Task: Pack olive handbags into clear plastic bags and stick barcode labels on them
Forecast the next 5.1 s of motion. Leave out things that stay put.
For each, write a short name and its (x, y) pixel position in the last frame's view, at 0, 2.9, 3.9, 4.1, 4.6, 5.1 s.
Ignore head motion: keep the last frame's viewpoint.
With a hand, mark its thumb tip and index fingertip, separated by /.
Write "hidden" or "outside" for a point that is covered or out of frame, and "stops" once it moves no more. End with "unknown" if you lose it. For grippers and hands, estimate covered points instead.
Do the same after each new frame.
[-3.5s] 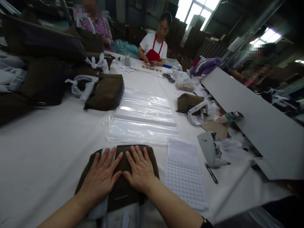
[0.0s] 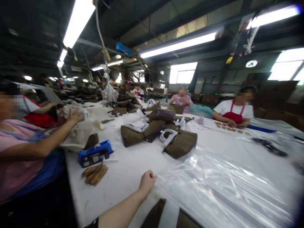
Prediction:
olive handbag with wrapped handles: (169, 217) outside outside outside outside outside
clear plastic bag: (214, 193) outside outside outside outside outside
left hand: (158, 173)/(158, 175) outside/(125, 222) (161, 145)/(158, 141) (163, 150)/(161, 146) (160, 145)/(158, 141) (144, 134)/(144, 127)

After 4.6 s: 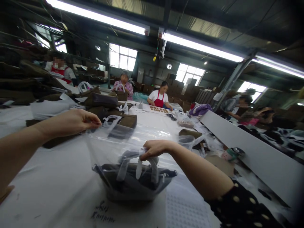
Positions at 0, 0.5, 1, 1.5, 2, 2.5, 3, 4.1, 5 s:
olive handbag with wrapped handles: (134, 181) (129, 178) (132, 179) (134, 140) (129, 170) (132, 169) (129, 171) stops
clear plastic bag: (134, 161) (131, 160) (133, 165) (136, 129) (129, 186) (132, 189) (124, 183) stops
white sheet of barcode labels: (186, 203) (186, 203) (186, 203) (186, 203) (186, 203) (186, 203) (186, 203) (201, 199) (187, 184)
left hand: (98, 126)/(97, 125) (77, 119)/(76, 113) (89, 144)/(96, 143) (93, 116)/(97, 120) (100, 189)/(100, 199) (123, 178)/(126, 161) (153, 182)/(154, 180) (182, 190)/(183, 193) unknown
right hand: (141, 160)/(146, 159) (190, 135)/(188, 130) (178, 145)/(177, 147) (178, 123)/(177, 127) (160, 186)/(162, 195) (146, 179)/(147, 164) (185, 188)/(187, 179) (185, 200)/(184, 194) (186, 204)/(183, 199)

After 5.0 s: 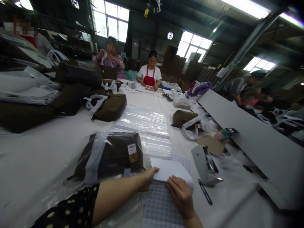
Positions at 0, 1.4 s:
right hand: (170, 186)/(167, 182) (167, 180)/(166, 180)

